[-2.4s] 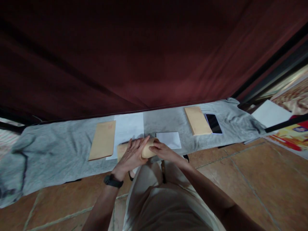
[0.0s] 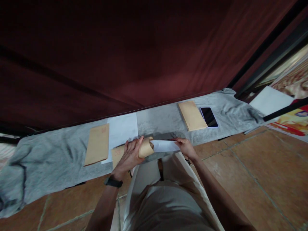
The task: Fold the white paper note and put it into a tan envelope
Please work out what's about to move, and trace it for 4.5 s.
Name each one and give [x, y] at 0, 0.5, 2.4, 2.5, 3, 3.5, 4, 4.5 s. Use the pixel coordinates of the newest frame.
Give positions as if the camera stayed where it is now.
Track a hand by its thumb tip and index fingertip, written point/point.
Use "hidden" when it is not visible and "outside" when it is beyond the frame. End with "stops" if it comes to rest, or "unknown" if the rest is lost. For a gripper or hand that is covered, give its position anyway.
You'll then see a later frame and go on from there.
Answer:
tan envelope: [132, 152] [134, 151] [156, 133] stops
left hand: [142, 157]/[143, 138] [145, 157]/[146, 138] [157, 140]/[154, 141] [157, 140]/[154, 141] [155, 141]/[153, 140] [156, 141]/[154, 141] [157, 140]/[155, 140] [156, 139]/[154, 138]
right hand: [173, 142]/[170, 144] [172, 143]/[172, 146] [167, 141]/[166, 146] [167, 141]/[166, 146] [164, 142]/[166, 147] [164, 143]/[165, 147] [165, 144]/[165, 147] [175, 139]/[174, 143]

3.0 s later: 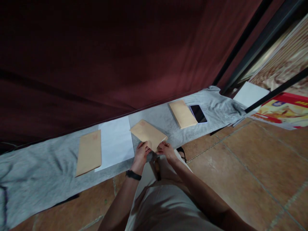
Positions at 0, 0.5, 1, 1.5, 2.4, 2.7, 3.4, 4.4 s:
left hand: [149, 142]/[147, 142] [150, 142]/[148, 142] [151, 141]/[149, 141] [149, 140]/[148, 139] [147, 140]/[147, 135] [152, 148]/[154, 142] [153, 149]/[155, 145] [159, 156]/[160, 147]
right hand: [157, 142]/[160, 147] [158, 143]/[159, 147] [159, 144]/[160, 147] [168, 138]/[168, 142] [163, 139]/[163, 140] [163, 139]/[164, 140] [163, 146]/[160, 142] [159, 147]/[156, 143]

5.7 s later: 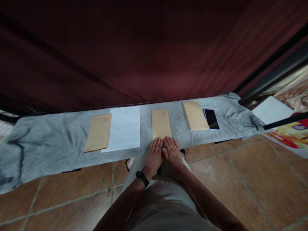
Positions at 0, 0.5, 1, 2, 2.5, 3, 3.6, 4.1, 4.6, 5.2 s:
left hand: [160, 152]/[162, 141] [160, 150]/[159, 142] [157, 140]/[153, 132] [164, 140]/[163, 139] [160, 137]/[158, 137] [157, 138]/[154, 133] [157, 143]/[158, 138] [162, 153]/[161, 143] [164, 153]/[165, 142] [167, 152]/[167, 142]
right hand: [164, 149]/[163, 140] [164, 149]/[164, 140] [165, 148]/[164, 139] [167, 139]/[167, 140] unknown

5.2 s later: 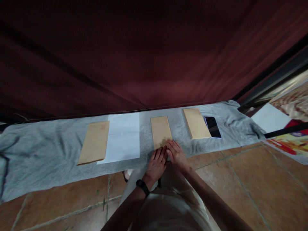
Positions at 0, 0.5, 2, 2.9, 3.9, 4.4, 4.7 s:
left hand: [168, 163]/[168, 151] [163, 164]/[163, 152] [159, 164]/[161, 152] [157, 151]/[154, 148] [166, 150]/[163, 147] [167, 150]/[164, 145] [168, 150]/[164, 144]
right hand: [168, 151]/[165, 142] [172, 160]/[170, 149] [173, 146]/[172, 145] [175, 146]/[178, 146] [172, 146]/[174, 146] [172, 148]/[175, 150] [174, 148]/[177, 150]

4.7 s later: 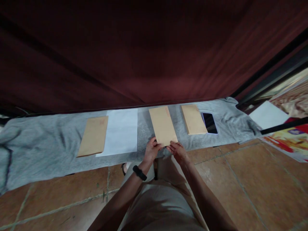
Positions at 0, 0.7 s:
tan envelope: [163, 126] [163, 134]
left hand: [164, 144]/[161, 138] [148, 126]/[148, 129]
right hand: [170, 142]/[173, 145] [175, 148]/[176, 149]

